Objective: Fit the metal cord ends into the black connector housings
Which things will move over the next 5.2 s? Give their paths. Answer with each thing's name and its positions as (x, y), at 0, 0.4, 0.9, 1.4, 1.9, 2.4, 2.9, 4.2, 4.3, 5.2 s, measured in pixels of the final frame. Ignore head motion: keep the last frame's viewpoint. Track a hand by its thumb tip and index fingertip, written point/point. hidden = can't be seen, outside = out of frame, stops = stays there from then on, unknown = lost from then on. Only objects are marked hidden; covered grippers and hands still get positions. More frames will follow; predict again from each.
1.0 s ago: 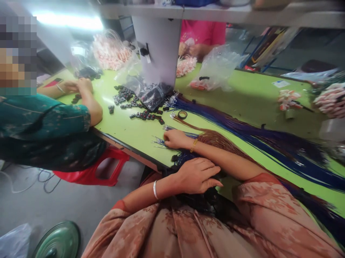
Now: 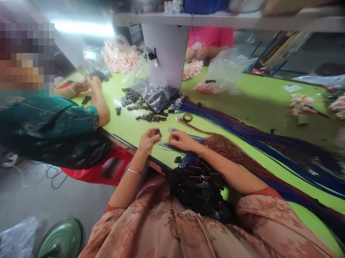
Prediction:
black connector housing: (158, 132) (165, 139) (166, 139) (168, 140) (168, 140) (170, 139) (170, 139) (172, 137) stops
blue cords with metal ends: (168, 145) (174, 147) (175, 148) (175, 149) (178, 149) (179, 148) (180, 149) hidden hidden hidden
left hand: (161, 135)/(158, 129) (166, 142)/(166, 135) (167, 143)/(167, 135) (169, 144)/(168, 137) (170, 143)/(169, 137) (172, 140)/(171, 136) (172, 140)/(171, 136) (174, 138)/(172, 134) stops
right hand: (172, 142)/(172, 143) (172, 140)/(176, 143) (172, 143)/(174, 144) (171, 144)/(172, 145) (181, 134)/(181, 134) (181, 133)/(182, 132) (184, 133)/(184, 130) (177, 140)/(179, 141) stops

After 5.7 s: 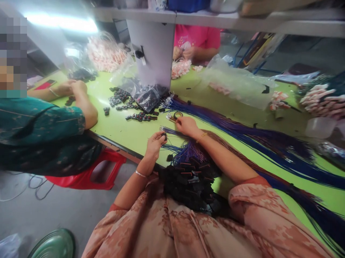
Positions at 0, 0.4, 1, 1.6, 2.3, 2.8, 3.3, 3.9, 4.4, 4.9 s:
black connector housing: hidden hidden hidden hidden hidden hidden hidden hidden (141, 135) (152, 142)
left hand: (166, 137)/(164, 133) (167, 137)/(165, 134) (167, 137)/(165, 134) (165, 137)/(164, 134) (167, 139)/(165, 135) (175, 143)/(174, 137) (177, 148)/(177, 143) (143, 131)/(142, 118) (143, 138)/(143, 128) (155, 146)/(154, 138)
right hand: (176, 125)/(176, 127) (178, 125)/(179, 125) (174, 124)/(174, 125) (171, 136)/(172, 138) (169, 138)/(170, 140) (170, 132)/(171, 136) unknown

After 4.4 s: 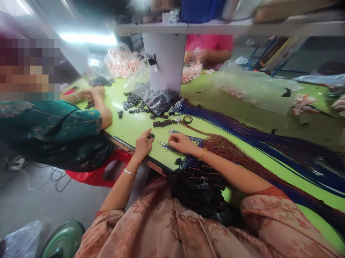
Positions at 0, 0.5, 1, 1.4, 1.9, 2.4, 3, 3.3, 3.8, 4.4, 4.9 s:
black connector housing: (151, 136) (161, 144) (164, 143) (165, 144) (167, 147) (166, 146) (168, 146) (168, 147) (169, 146) (172, 144) (171, 142)
blue cords with metal ends: (167, 146) (169, 148) (170, 148) (170, 148) (174, 149) (177, 149) (178, 149) (179, 150) (179, 150) (181, 150) hidden
left hand: (153, 139)/(152, 130) (165, 148)/(163, 140) (164, 144)/(163, 140) (166, 145)/(164, 141) (169, 147)/(164, 144) (168, 147)/(165, 144) (170, 147)/(167, 144) (170, 147)/(168, 144) (171, 146)/(168, 143) (172, 145)/(170, 142) (170, 143)/(169, 139)
right hand: (170, 144)/(171, 145) (171, 146)/(171, 147) (171, 146)/(172, 147) (171, 147)/(172, 148) (172, 149)/(173, 151) (181, 138)/(182, 138) (178, 136)/(180, 135) (178, 135)/(180, 135) (180, 132)/(181, 131) (181, 129)/(180, 130) (176, 141)/(177, 142)

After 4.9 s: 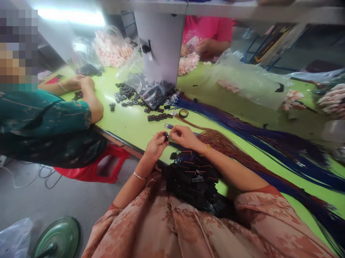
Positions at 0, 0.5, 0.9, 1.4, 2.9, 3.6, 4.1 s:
left hand: (166, 137)/(164, 133) (166, 138)/(165, 133) (169, 138)/(166, 134) (172, 138)/(168, 135) (171, 135)/(169, 131) (172, 136)/(171, 132) (174, 137)/(173, 132)

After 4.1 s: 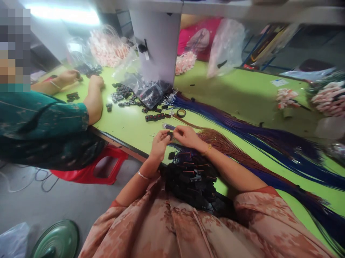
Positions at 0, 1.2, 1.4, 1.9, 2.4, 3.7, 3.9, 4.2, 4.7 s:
black connector housing: hidden (145, 119) (143, 125) (156, 134) (158, 137) (159, 135) (162, 135) (162, 134) (165, 131)
blue cords with metal ends: hidden (161, 140) (161, 141) (164, 142) hidden (170, 144) (172, 144) stops
left hand: (172, 137)/(171, 132) (147, 123)/(148, 118) (148, 127)/(147, 120) (157, 138)/(156, 131) (159, 139)/(159, 133) (160, 135)/(160, 131) (162, 134)/(161, 130) (163, 134)/(162, 130) (165, 131)/(164, 127)
right hand: (175, 133)/(176, 136) (164, 137)/(163, 138) (163, 137)/(163, 138) (164, 137)/(165, 140) (162, 139)/(164, 141) (169, 127)/(169, 129) (168, 129)/(168, 128) (169, 126)/(169, 127) (170, 127)/(171, 128)

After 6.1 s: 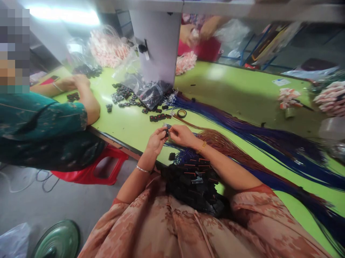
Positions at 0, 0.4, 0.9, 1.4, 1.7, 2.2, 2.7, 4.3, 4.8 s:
left hand: (166, 133)/(165, 129) (167, 133)/(166, 129) (167, 132)/(167, 129) (168, 132)/(168, 129) (168, 132)/(167, 129) (167, 132)/(167, 129) (167, 133)/(166, 129) (166, 127)/(169, 122) (150, 125)/(149, 118)
right hand: (171, 135)/(170, 136) (176, 126)/(175, 128) (184, 123)/(184, 121) (185, 120)/(185, 119) (186, 121)/(186, 118) (172, 122)/(171, 124) (172, 130)/(175, 134) (165, 140)/(164, 141) (164, 133)/(163, 133)

